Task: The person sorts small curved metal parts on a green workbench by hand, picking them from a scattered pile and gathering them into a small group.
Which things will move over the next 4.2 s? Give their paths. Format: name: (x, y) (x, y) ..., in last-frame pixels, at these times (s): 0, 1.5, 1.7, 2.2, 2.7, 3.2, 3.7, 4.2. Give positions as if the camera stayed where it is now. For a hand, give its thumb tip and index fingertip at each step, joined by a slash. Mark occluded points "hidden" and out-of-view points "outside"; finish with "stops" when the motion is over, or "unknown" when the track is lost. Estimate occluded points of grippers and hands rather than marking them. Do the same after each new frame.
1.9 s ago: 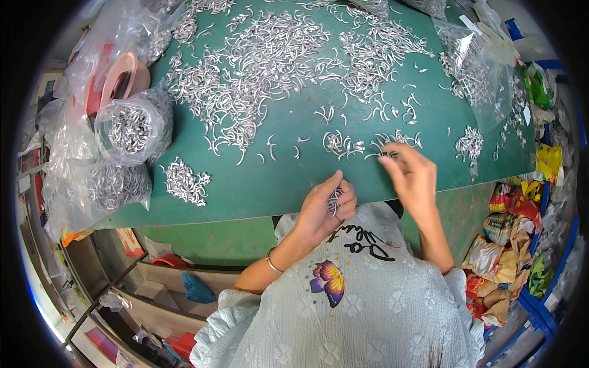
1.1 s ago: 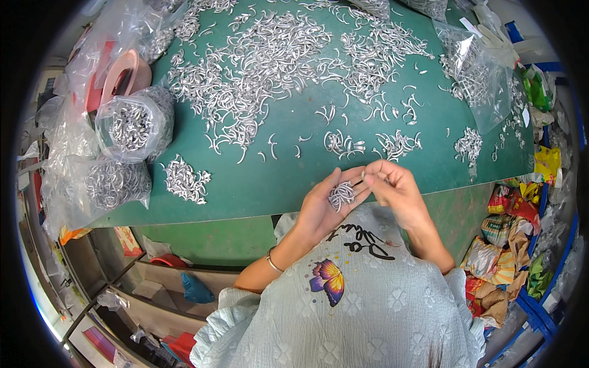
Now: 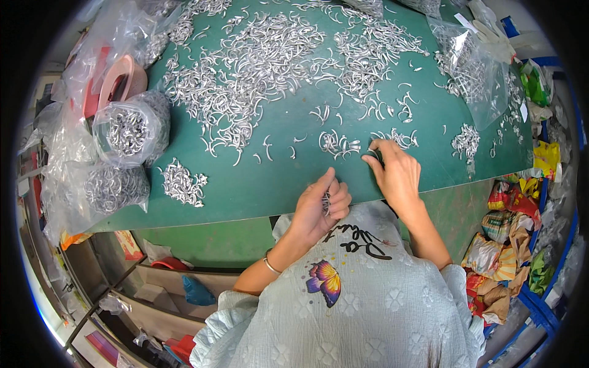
large bunch of curved silver metal parts: (326, 203) (340, 196) stops
left hand: (328, 168)/(328, 194) (340, 170)/(360, 176) stops
right hand: (368, 158)/(377, 150) (392, 152)/(387, 153) (391, 154)/(383, 148) (396, 147)/(389, 142) (396, 142)/(390, 139) (401, 133)/(400, 126) (419, 132)/(419, 135) (422, 151)/(426, 148)

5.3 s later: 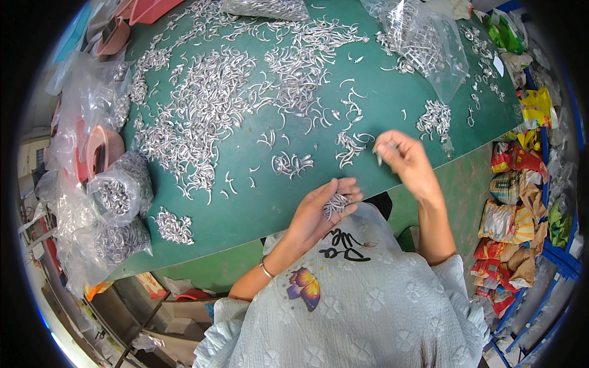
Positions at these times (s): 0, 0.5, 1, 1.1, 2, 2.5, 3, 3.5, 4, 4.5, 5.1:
small bunch of curved silver metal parts: hidden hidden hidden hidden (391, 142) (370, 168) (369, 167) (398, 137) (381, 157) (391, 175) (394, 139)
left hand: (330, 177)/(352, 180) (333, 174)/(358, 176) (331, 179)/(354, 178) (330, 179)/(353, 179) (328, 179)/(344, 174) (326, 174)/(346, 171) (324, 174)/(342, 173) (325, 181)/(339, 187) (327, 180)/(347, 177) stops
right hand: (377, 148)/(377, 153) (381, 153)/(373, 158) (371, 135)/(379, 134) (371, 135)/(381, 135) (377, 142)/(382, 136) (358, 168)/(364, 159) (356, 168)/(360, 158) (376, 131)/(375, 133) (375, 144)/(366, 153) (391, 150)/(384, 167) (376, 142)/(377, 142)

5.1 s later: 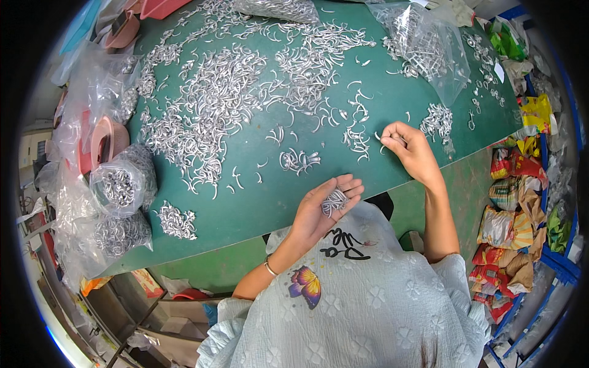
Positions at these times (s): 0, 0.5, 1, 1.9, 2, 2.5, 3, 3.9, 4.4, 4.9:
small bunch of curved silver metal parts: (399, 140) (396, 141) (392, 148) (396, 140) (384, 147) (391, 142) (400, 136) (376, 143) (375, 165) (392, 140)
right hand: (381, 143)/(382, 143) (380, 140)/(376, 138) (395, 131)/(386, 134) (379, 137)/(379, 140) (367, 147)/(372, 145) (366, 146)/(373, 141) (407, 114)/(391, 118) (354, 155)/(356, 153) (350, 167)/(347, 167) (378, 142)/(385, 136)

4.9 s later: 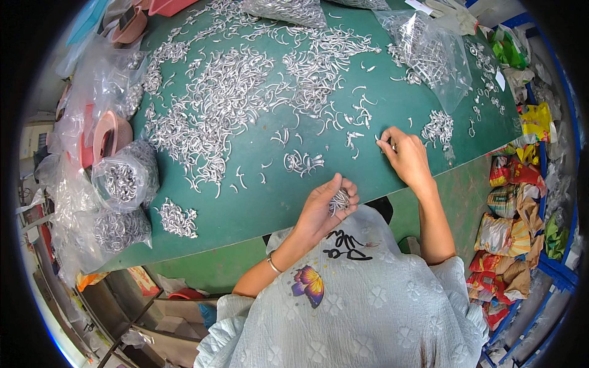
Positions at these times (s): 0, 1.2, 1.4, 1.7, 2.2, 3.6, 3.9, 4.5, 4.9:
large bunch of curved silver metal parts: (338, 201) (342, 184) (340, 185) (338, 185) (338, 188) (334, 189) (330, 190) (298, 204) (283, 207)
small bunch of curved silver metal parts: (393, 144) (386, 101) (405, 109) (394, 109) (398, 113) (378, 110) (368, 132) (281, 169) (100, 207)
left hand: (332, 172)/(347, 185) (339, 158)/(356, 163) (338, 158)/(355, 163) (337, 159)/(353, 165) (336, 163)/(352, 167) (332, 163)/(349, 167) (326, 166)/(344, 168) (287, 183)/(302, 183) (270, 189)/(288, 185)
right hand: (379, 147)/(386, 141) (371, 101)/(375, 102) (403, 92)/(392, 99) (374, 113)/(375, 110) (379, 120)/(384, 118) (381, 84)/(375, 93) (367, 104)/(364, 109) (255, 140)/(263, 163) (76, 195)/(87, 217)

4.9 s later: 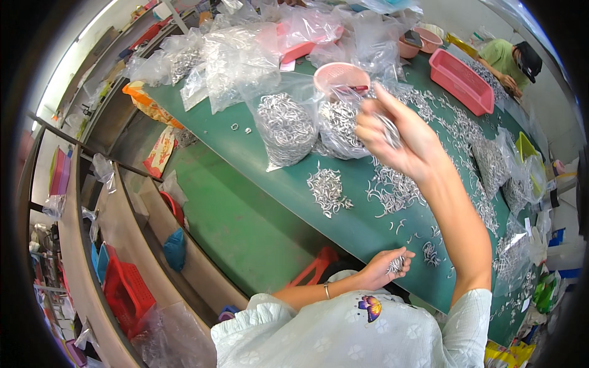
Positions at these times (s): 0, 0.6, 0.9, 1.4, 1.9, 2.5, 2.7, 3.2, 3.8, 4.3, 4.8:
large bunch of curved silver metal parts: (396, 264) (392, 256) (389, 254) (376, 224) (391, 228) (402, 246) (406, 247) (416, 253) (427, 256) stops
small bunch of curved silver metal parts: (389, 132) (298, 88) (329, 109) (427, 208) (435, 228) (438, 240) (440, 242) (448, 253) (445, 256) (455, 262) (456, 263)
left hand: (404, 248)/(412, 256) (400, 240)/(408, 248) (394, 238)/(404, 245) (367, 202)/(392, 200) (377, 204)/(405, 203) (401, 222)/(420, 228) (407, 227)/(422, 232) (420, 238)/(430, 243) (432, 236)/(441, 245) (435, 237)/(448, 244) (433, 237)/(445, 241)
right hand: (376, 92)/(371, 114) (312, 53)/(285, 71) (348, 77)/(319, 87) (444, 186)/(431, 179) (449, 209)/(442, 199) (459, 222)/(437, 203) (459, 224)/(434, 208) (454, 239)/(440, 224) (439, 259)/(442, 237) (448, 258)/(452, 238) (464, 254)/(460, 237)

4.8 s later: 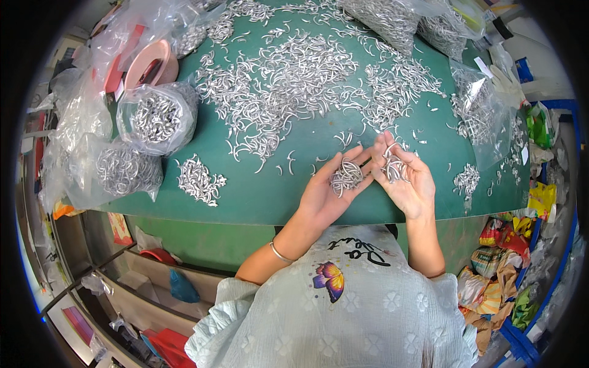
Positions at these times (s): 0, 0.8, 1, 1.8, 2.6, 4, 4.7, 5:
large bunch of curved silver metal parts: (346, 177) (364, 178) (365, 179) (366, 180) (363, 174) (360, 178) (345, 187) (352, 187)
small bunch of curved silver metal parts: (395, 167) (395, 179) (407, 177) (415, 177) (399, 190) (414, 181) (405, 177) (403, 176)
left hand: (339, 153)/(361, 148) (356, 153)/(378, 154) (357, 152)/(385, 154) (355, 152)/(386, 154) (350, 151)/(379, 144) (347, 153)/(376, 146) (342, 163)/(357, 158) (350, 165)/(366, 162)
right hand: (401, 150)/(382, 131) (393, 181)/(376, 146) (403, 164)/(393, 136) (393, 168)/(388, 160) (380, 184)/(380, 171) (394, 168)/(395, 161) (424, 155)/(411, 142) (416, 154)/(401, 140)

